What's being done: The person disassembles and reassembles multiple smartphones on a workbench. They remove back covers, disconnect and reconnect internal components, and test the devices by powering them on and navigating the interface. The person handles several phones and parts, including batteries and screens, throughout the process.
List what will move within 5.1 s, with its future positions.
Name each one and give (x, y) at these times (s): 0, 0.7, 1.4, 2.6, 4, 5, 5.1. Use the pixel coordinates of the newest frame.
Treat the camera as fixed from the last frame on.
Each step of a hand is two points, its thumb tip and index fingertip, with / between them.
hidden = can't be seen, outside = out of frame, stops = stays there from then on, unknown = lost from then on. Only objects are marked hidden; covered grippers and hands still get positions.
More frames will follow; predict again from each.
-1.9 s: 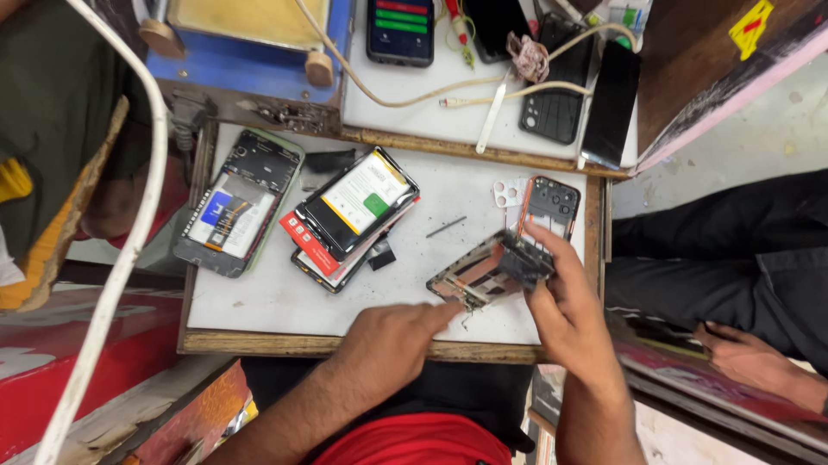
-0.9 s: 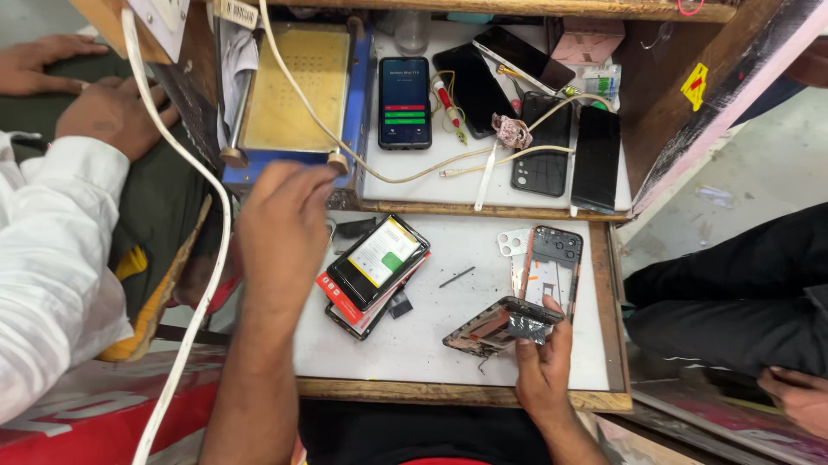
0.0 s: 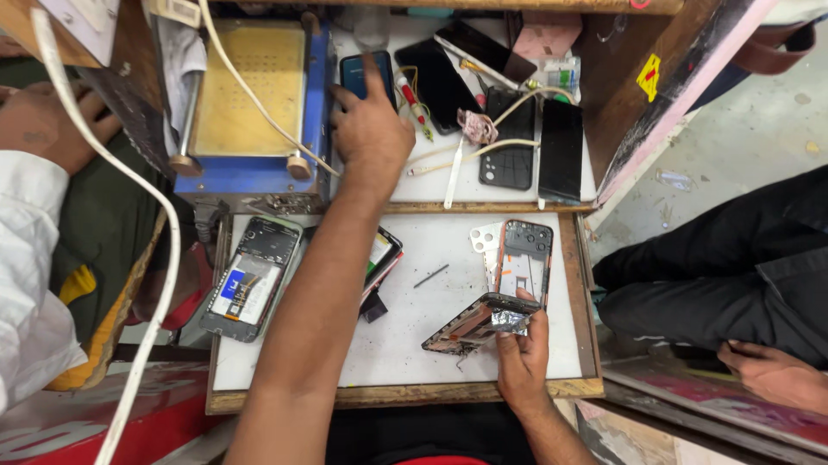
stripped phone chassis: (479, 324) (501, 330) (499, 333) (493, 318) (488, 308) (486, 319) (480, 316)
black smartphone with lit screen: (366, 85) (439, 214) (438, 225) (447, 158) (368, 153) stops
left hand: (407, 119)/(363, 45) (475, 267)/(447, 208) (438, 296)/(434, 246) (485, 205)/(483, 130) (360, 354)/(350, 351) (391, 397)/(392, 369) (427, 374)/(431, 347)
right hand: (504, 327)/(517, 294) (524, 336)/(543, 303) (524, 337)/(544, 304) (513, 322)/(529, 284) (512, 315)/(528, 270) (512, 324)/(522, 283) (503, 325)/(510, 284)

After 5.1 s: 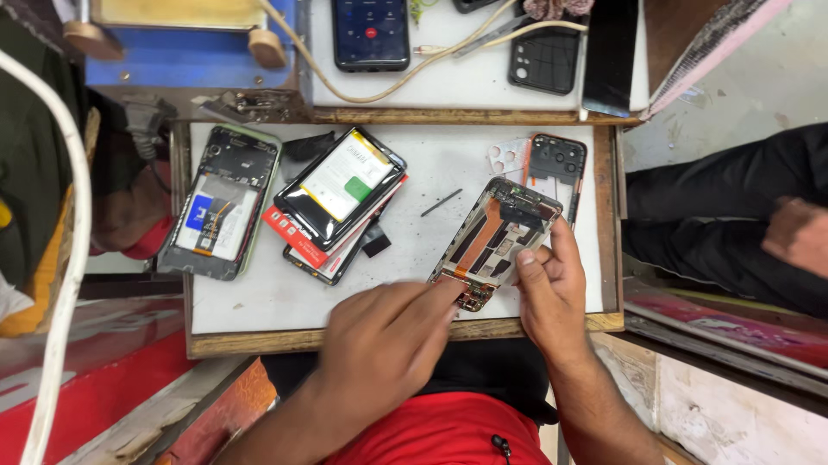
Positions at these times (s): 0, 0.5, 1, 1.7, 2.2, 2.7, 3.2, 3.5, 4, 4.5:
stripped phone chassis: (495, 243) (483, 231) (479, 229) (488, 235) (460, 219) (469, 240) (459, 250) (464, 246) (444, 257) (422, 257)
left hand: (446, 313)/(454, 283) (489, 268)/(500, 235) (481, 261)/(490, 238) (445, 269)/(445, 264) (396, 241)/(388, 232) (373, 208)/(368, 206) (357, 237)/(329, 147) (348, 213)/(322, 154) (418, 265)/(398, 216) (396, 250)/(388, 213)
right hand: (523, 253)/(533, 207) (502, 259)/(520, 212) (495, 262)/(511, 213) (513, 256)/(528, 209) (489, 225)/(495, 190) (494, 220)/(485, 179) (479, 226)/(475, 190) (489, 222)/(488, 179) (457, 243)/(450, 208) (457, 254)/(445, 225)

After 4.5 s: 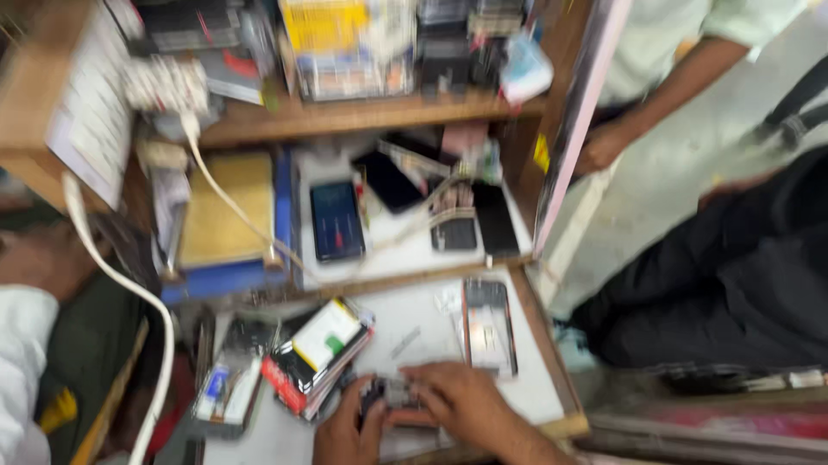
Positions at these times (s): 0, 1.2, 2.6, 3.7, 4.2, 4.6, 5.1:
stripped phone chassis: (399, 403) (432, 408) (436, 401) (439, 390) (432, 387) (445, 385) (428, 390)
left hand: (381, 404)/(370, 374) (375, 440)/(365, 414) (401, 386)/(397, 381) (412, 399)/(403, 390) (408, 395)/(401, 385) (382, 409)/(372, 403) (404, 406)/(396, 392)
right hand: (419, 391)/(406, 370) (477, 426)/(464, 398) (456, 426)/(445, 384) (461, 411)/(460, 354) (450, 413)/(449, 365) (461, 403)/(463, 360) (449, 418)/(455, 374)

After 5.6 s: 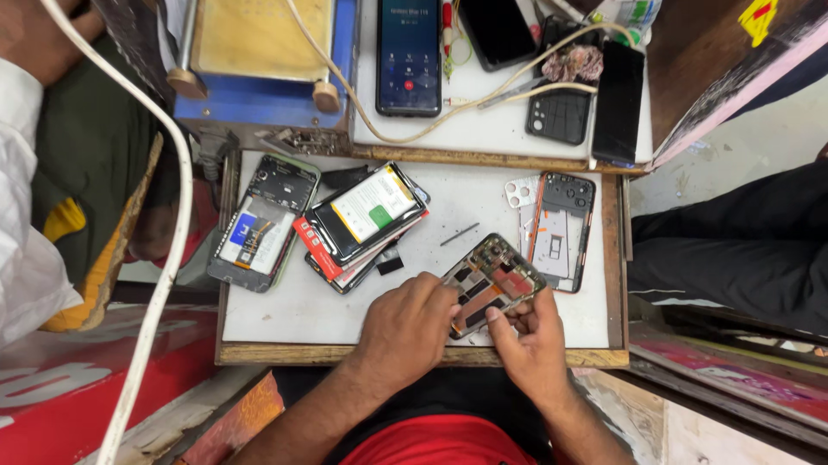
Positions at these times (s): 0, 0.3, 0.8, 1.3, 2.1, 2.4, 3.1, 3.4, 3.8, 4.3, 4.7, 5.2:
stripped phone chassis: (485, 284) (495, 280) (492, 283) (428, 279) (461, 308) (477, 323) (454, 298) (454, 297) (446, 304) stops
black smartphone with lit screen: (409, 54) (409, 54) (409, 54) (409, 54) (409, 54) (409, 54) (409, 54) (406, 47) (495, 86) (478, 212) stops
left hand: (451, 310)/(448, 301) (388, 297)/(384, 281) (446, 320)/(439, 286) (379, 315)/(383, 283) (384, 429)/(411, 400) (406, 340)/(424, 307) (423, 194)/(405, 143) (439, 112)/(423, 27) (479, 170)/(447, 88) (454, 291)/(420, 227) (419, 292)/(412, 287) (413, 284)/(410, 275)
right hand: (494, 313)/(509, 275) (508, 302)/(524, 260) (505, 310)/(521, 266) (484, 346)/(482, 330) (611, 360)/(600, 348) (542, 322)/(537, 275) (481, 312)/(498, 263) (479, 307)/(490, 269) (530, 277)/(511, 234) (513, 225)/(479, 191) (474, 267)/(477, 199) (467, 267)/(479, 202)

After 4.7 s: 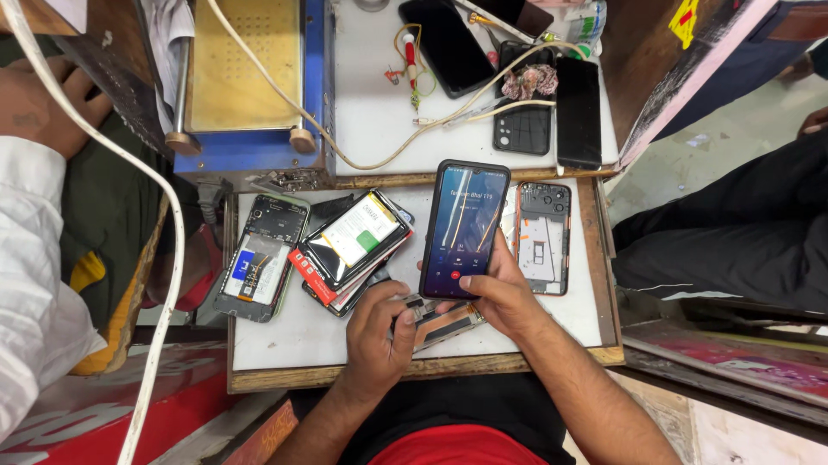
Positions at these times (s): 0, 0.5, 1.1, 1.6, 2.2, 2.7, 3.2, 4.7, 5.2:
black smartphone with lit screen: (464, 230) (464, 228) (464, 227) (464, 228) (473, 225) (471, 232) (474, 232) (433, 104) (376, 62)
left hand: (413, 311)/(406, 306) (407, 303)/(403, 295) (409, 306)/(405, 295) (405, 306)/(400, 296) (404, 305)/(401, 295) (410, 305)/(398, 308) (458, 268)/(459, 228) (453, 157)/(408, 60) (426, 109)/(389, 49)
right hand: (464, 282)/(463, 215) (459, 282)/(466, 219) (458, 279)/(470, 217) (457, 276)/(477, 212) (468, 279)/(480, 212) (489, 260)/(474, 216) (507, 250)/(472, 220) (519, 230)/(471, 188) (543, 230)/(512, 200)

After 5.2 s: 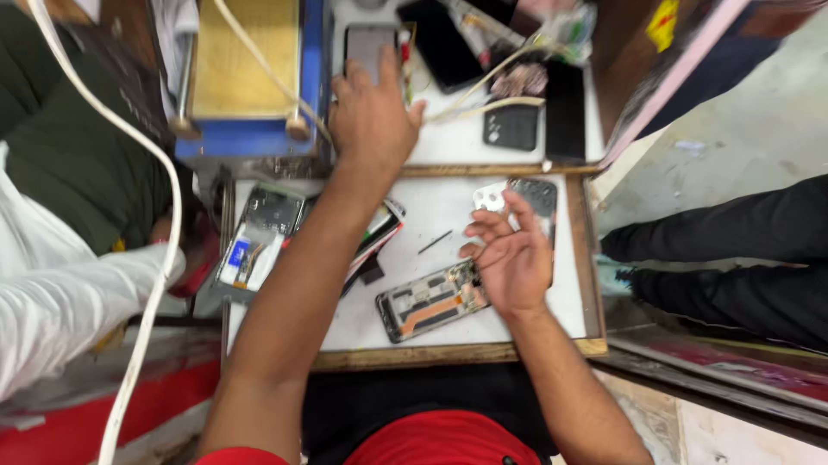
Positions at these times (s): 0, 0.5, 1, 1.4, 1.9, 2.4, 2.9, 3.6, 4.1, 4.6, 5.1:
stripped phone chassis: (432, 301) (449, 305) (461, 320) (519, 309) (519, 302) (509, 301) (515, 272) (459, 272) (468, 271) (472, 266) (466, 273)
crumpled pink rag: (517, 81) (517, 81) (517, 81) (517, 81) (517, 81) (517, 81) (537, 72) (492, 262) (435, 275) (455, 298) (436, 226)
left hand: (423, 110)/(385, 52) (443, 346)/(447, 298) (415, 323)/(471, 316) (443, 337)/(447, 316) (380, 279)/(364, 227) (492, 109)/(498, 93) (527, 93)/(513, 77) (482, 287)/(489, 276) (490, 311)/(488, 306) (482, 342)/(487, 332) (442, 244)/(436, 252)
right hand: (537, 229)/(507, 200) (584, 251)/(586, 245) (545, 290)/(497, 244) (600, 289)/(552, 248) (599, 294)/(560, 249) (580, 301)/(539, 260) (588, 232)/(536, 199) (497, 212)/(446, 207) (505, 211)/(454, 206) (518, 206)/(471, 204) (511, 217)/(463, 211)

